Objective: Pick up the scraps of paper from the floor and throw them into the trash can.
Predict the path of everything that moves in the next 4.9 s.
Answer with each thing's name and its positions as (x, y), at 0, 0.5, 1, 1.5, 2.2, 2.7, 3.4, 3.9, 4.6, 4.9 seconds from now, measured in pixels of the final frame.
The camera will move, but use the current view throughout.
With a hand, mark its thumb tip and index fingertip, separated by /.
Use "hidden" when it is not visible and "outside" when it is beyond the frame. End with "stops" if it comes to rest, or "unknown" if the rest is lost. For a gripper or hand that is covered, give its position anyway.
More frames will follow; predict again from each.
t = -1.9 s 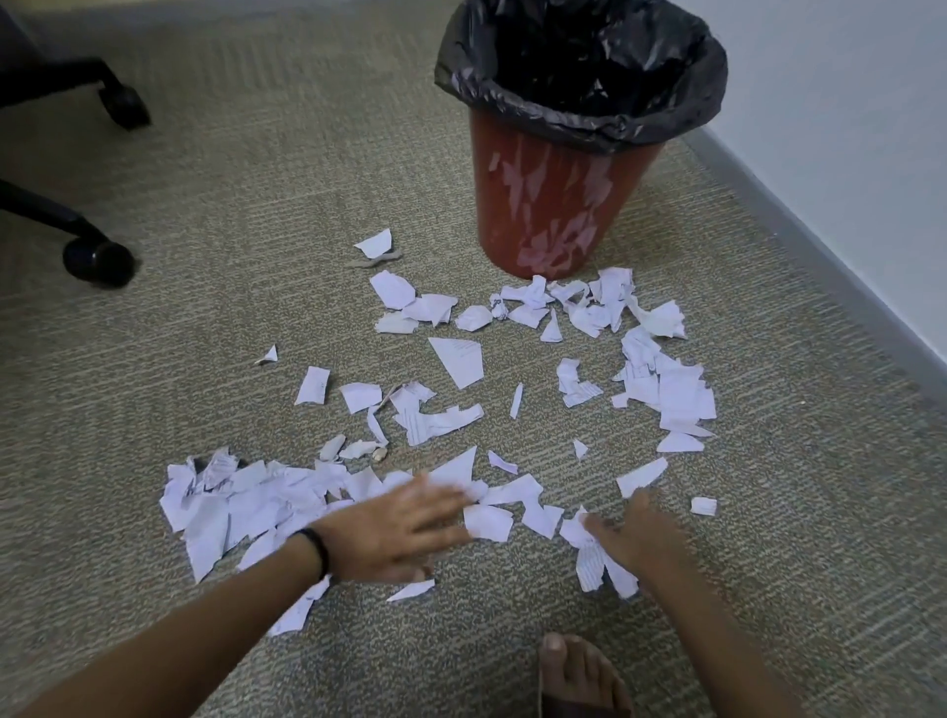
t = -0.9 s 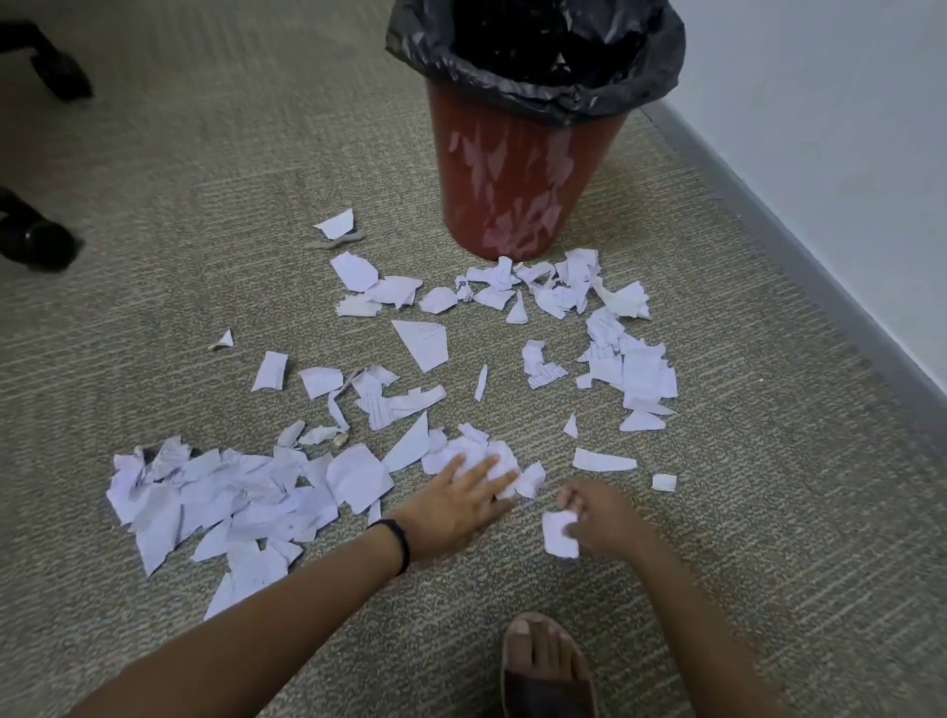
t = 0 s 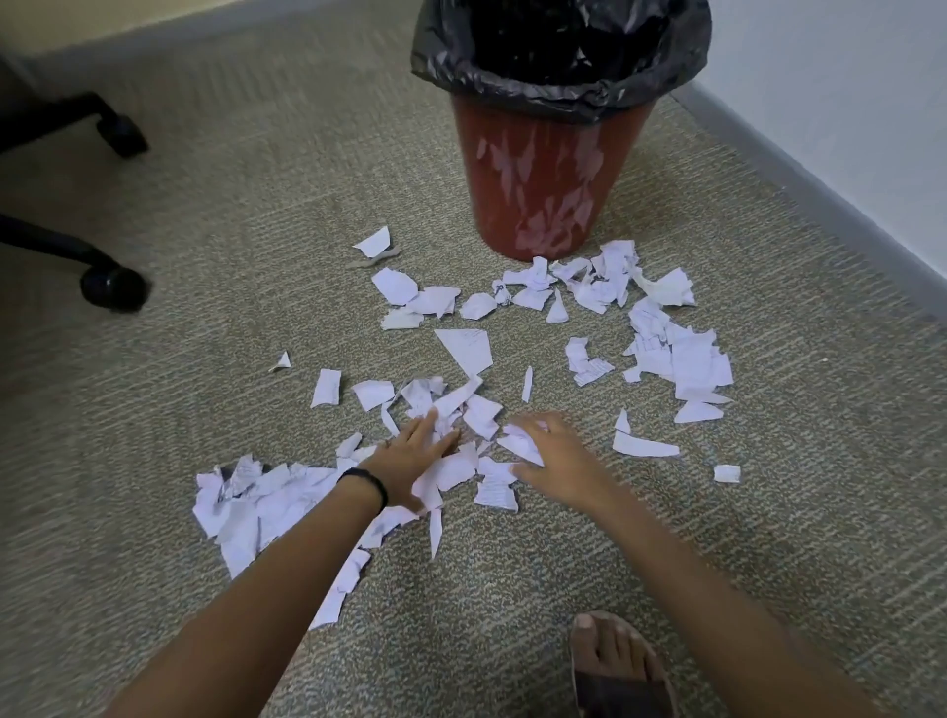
small bunch of white paper scraps: (519, 443) (502, 456) (529, 375) (579, 51) hidden hidden hidden hidden hidden hidden
triangular white paper scrap: hidden hidden (453, 477) (440, 478) (533, 189) hidden hidden hidden hidden hidden
crumpled bunch of white paper scraps: (608, 272) (608, 272) (608, 272) (608, 272) (608, 272) (608, 272) (607, 268) (592, 288) (556, 129) (573, 5)
left hand: (423, 510)/(450, 426) (426, 460)/(439, 454) (439, 484)/(442, 473) (439, 451)/(442, 446) (491, 191)/(497, 181) (444, 233)/(449, 253) (423, 449)/(402, 372) (409, 446)/(406, 372) (417, 445)/(405, 367) (421, 444)/(406, 366)
right hand: (509, 464)/(511, 417) (531, 446)/(508, 441) (527, 377)/(528, 371) (587, 66)/(580, 35) (618, 404)/(630, 361) (616, 403)/(629, 360) (609, 291)/(626, 251) (585, 293)/(592, 281) (550, 97)/(556, 68) outside

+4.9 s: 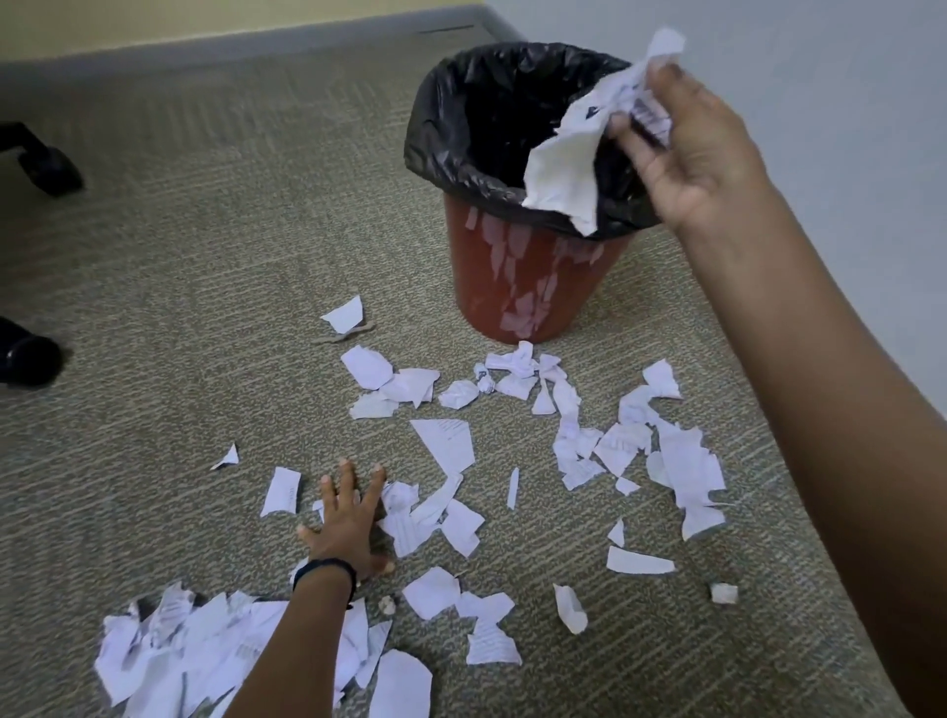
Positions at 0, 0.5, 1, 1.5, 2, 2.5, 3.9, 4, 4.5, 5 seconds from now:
crumpled bunch of white paper scraps: (599, 133) (574, 190) hidden hidden hidden hidden hidden hidden hidden hidden
small wad of white paper: (580, 449) (580, 449) (576, 457) (565, 450) (583, 437) (576, 198) hidden hidden hidden hidden
small white paper scraps: (331, 503) (331, 503) (331, 503) (331, 503) (323, 509) (355, 537) hidden hidden hidden hidden
bunch of flat white paper scraps: (687, 462) (687, 462) (687, 462) (687, 462) (687, 462) (687, 462) (687, 448) (686, 446) (682, 458) (705, 210)
left hand: (392, 559)/(378, 464) (390, 561)/(378, 464) (390, 561)/(380, 465) (385, 560)/(379, 464) (385, 533)/(379, 471) (343, 519)/(357, 514) (487, 265)/(513, 258) (474, 368)/(475, 357) (396, 551)/(357, 459) (382, 554)/(356, 471)
right hand: (641, 71)/(639, 80) (665, 187)/(672, 129) (565, 482)/(566, 411) (596, 457)/(558, 420) (567, 444)/(561, 437) (574, 197)/(567, 130) (677, 500)/(673, 446) (676, 493)/(676, 443) (695, 484)/(682, 471) (685, 256)/(680, 229)

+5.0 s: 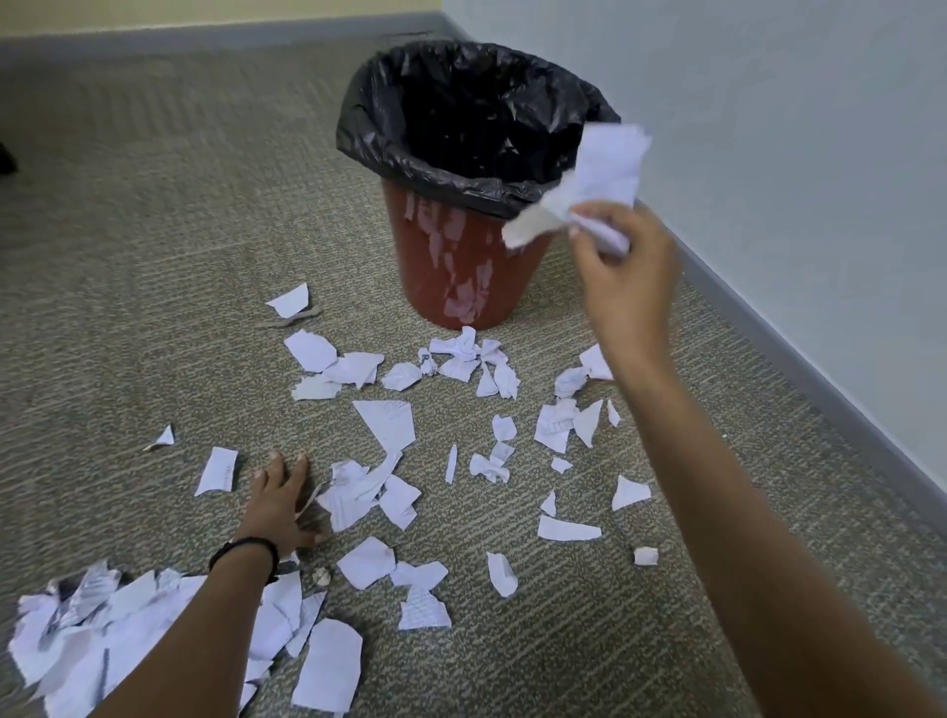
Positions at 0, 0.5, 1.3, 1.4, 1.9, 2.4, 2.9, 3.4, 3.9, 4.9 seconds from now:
bunch of flat white paper scraps: (592, 185) (557, 75) hidden hidden hidden hidden hidden hidden hidden hidden
large bunch of white paper scraps: (130, 619) (130, 619) (177, 614) (164, 623) (172, 614) (203, 581) (330, 390) (454, 107) hidden hidden
small bunch of white paper scraps: hidden hidden (262, 626) (262, 626) (247, 637) (346, 564) (429, 450) (556, 249) (503, 165) hidden
bunch of white paper scraps: hidden hidden hidden hidden hidden hidden (389, 552) (389, 552) (389, 552) (399, 535)
left hand: (321, 530)/(297, 451) (309, 530)/(299, 448) (183, 645)/(160, 552) (154, 674)/(156, 559) (160, 646)/(165, 558) (200, 579)/(194, 565) (343, 378)/(320, 392) (460, 114)/(451, 108) (377, 105)/(385, 104) (334, 529)/(377, 477)
right hand: (579, 227)/(576, 204) (558, 173)/(509, 105) (311, 654)/(302, 555) (304, 664)/(282, 569) (258, 680)/(201, 683) (363, 603)/(334, 601) (406, 449)/(396, 445) (525, 235)/(528, 222) (555, 129)/(557, 103) (421, 534)/(393, 520)

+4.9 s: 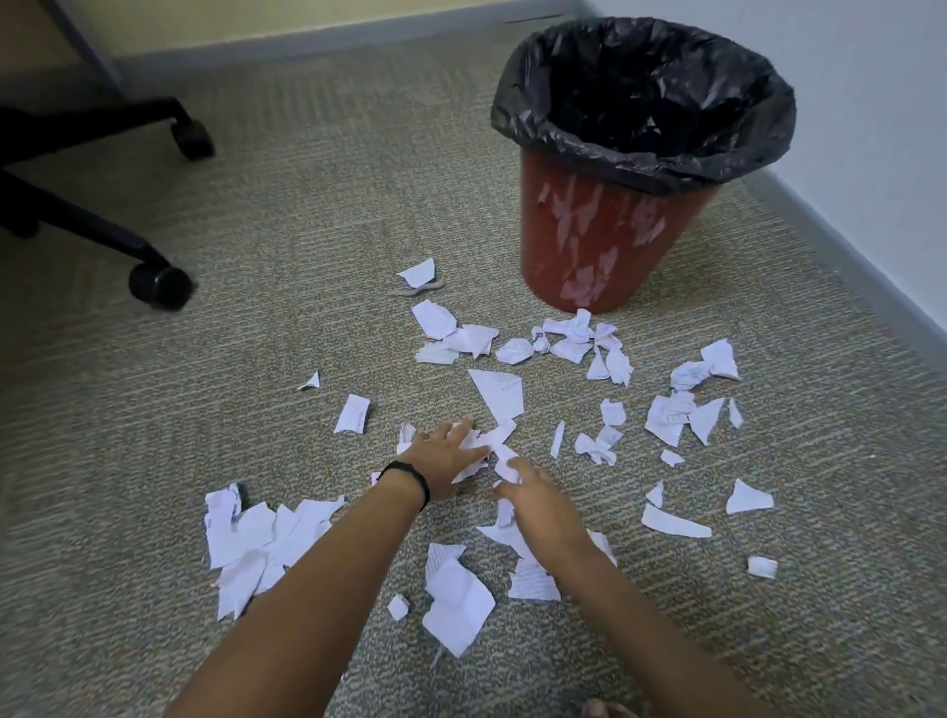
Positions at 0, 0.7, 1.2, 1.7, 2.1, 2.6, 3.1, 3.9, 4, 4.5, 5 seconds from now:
bunch of white paper scraps: (506, 496) (603, 311) (661, 125) hidden hidden hidden hidden hidden hidden hidden hidden
small bunch of white paper scraps: (471, 452) (467, 456) (495, 448) (506, 437) (598, 308) hidden hidden hidden hidden hidden hidden
crumpled bunch of white paper scraps: (573, 333) (573, 333) (573, 333) (573, 333) (573, 333) (573, 333) (573, 333) (561, 336) (558, 340) (553, 147) hidden
left hand: (446, 481)/(486, 441) (441, 463)/(482, 433) (464, 450)/(511, 434) (481, 443)/(512, 432) (604, 303)/(600, 303) (589, 120)/(567, 76) (435, 474)/(416, 389) (431, 471)/(420, 388) (431, 472)/(421, 389) (431, 471)/(421, 387) (432, 467)/(428, 404)
right hand: (525, 500)/(498, 483) (590, 329)/(589, 304) (680, 145)/(671, 94) (680, 360)/(673, 327) (665, 455)/(661, 426) (661, 453)/(664, 439) (662, 450)/(661, 440) (559, 357)/(571, 322) (567, 350)/(568, 330) (548, 177)/(548, 162) (666, 222)/(643, 201)

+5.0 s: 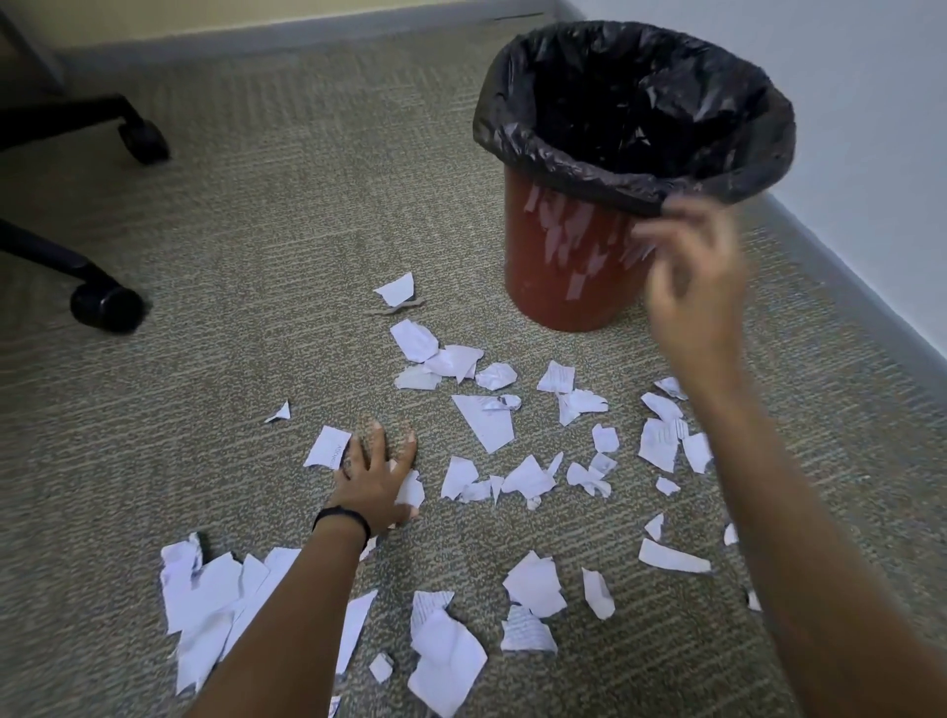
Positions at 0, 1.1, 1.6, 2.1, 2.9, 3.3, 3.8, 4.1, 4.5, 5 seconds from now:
bunch of white paper scraps: (408, 487) (410, 489) (520, 315) (633, 147) hidden hidden hidden hidden hidden hidden
small bunch of white paper scraps: (528, 480) (474, 532) (559, 395) (720, 137) hidden hidden hidden hidden hidden hidden
bunch of large white paper scraps: (229, 595) (229, 595) (229, 595) (229, 595) (229, 595) (229, 595) (247, 587) (302, 567) (324, 559) (327, 550)
bunch of white paper scraps: (444, 654) (444, 654) (444, 654) (444, 654) (430, 657) (453, 573) (545, 530) (487, 525) (473, 519) (444, 556)
left hand: (415, 504)/(410, 434) (403, 481)/(411, 458) (517, 325)/(521, 306) (632, 81)/(613, 89) (330, 609)/(356, 549) outside/(403, 684) (219, 593)/(172, 567) (297, 567)/(268, 525) (367, 581)/(321, 501) (333, 580)/(351, 544)
right hand: (667, 250)/(642, 226) (499, 538)/(470, 512) (553, 410)/(546, 385) (736, 109)/(747, 89) (432, 685)/(401, 658) (466, 671)/(410, 666) (532, 572)/(554, 497) (484, 560)/(481, 508) (467, 501)/(484, 440) (456, 589)/(419, 525)

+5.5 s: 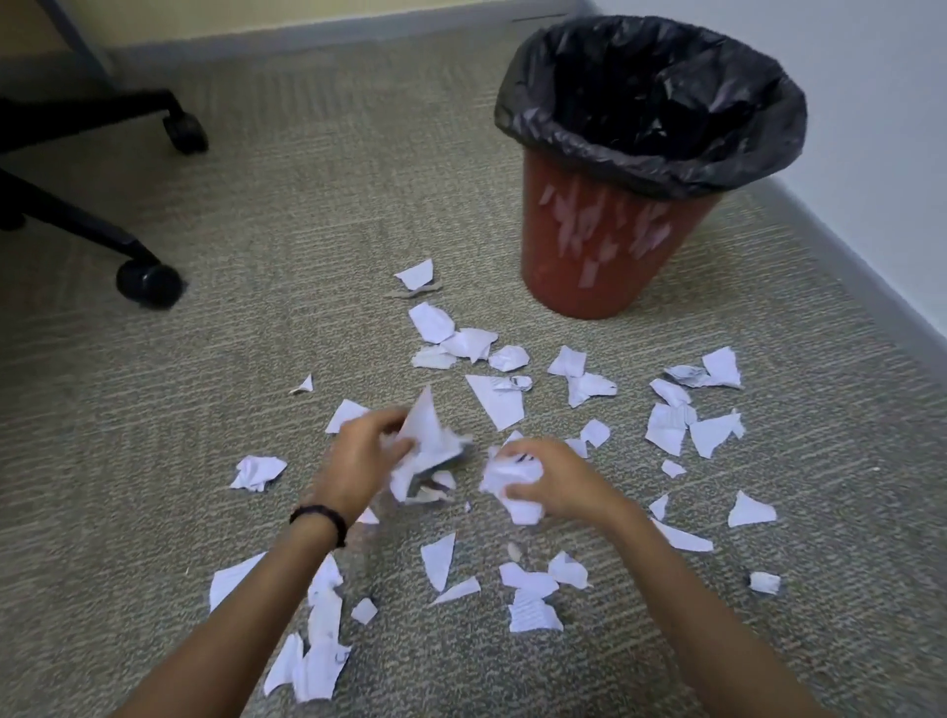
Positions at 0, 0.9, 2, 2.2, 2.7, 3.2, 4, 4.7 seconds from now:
bunch of large white paper scraps: (425, 441) (633, 152) (538, 379) (538, 379) (538, 379) (538, 379) (538, 379) (530, 379)
small square white paper scrap: (519, 450) (519, 450) (470, 459) (467, 455) (445, 485) (615, 286) (638, 161) (638, 161)
left hand: (417, 438)/(422, 421) (589, 70)/(539, 76) (410, 489)/(426, 449) (400, 496)/(419, 473) (396, 489)/(420, 481) (501, 304)/(500, 305) (511, 301)/(509, 254) (521, 402)/(520, 354)
right hand: (500, 487)/(494, 451) (727, 139)/(758, 91) (461, 504)/(450, 446) (442, 510)/(427, 459) (485, 484)/(448, 464) (605, 281)/(595, 267) (680, 338)/(688, 304) (534, 398)/(536, 351)

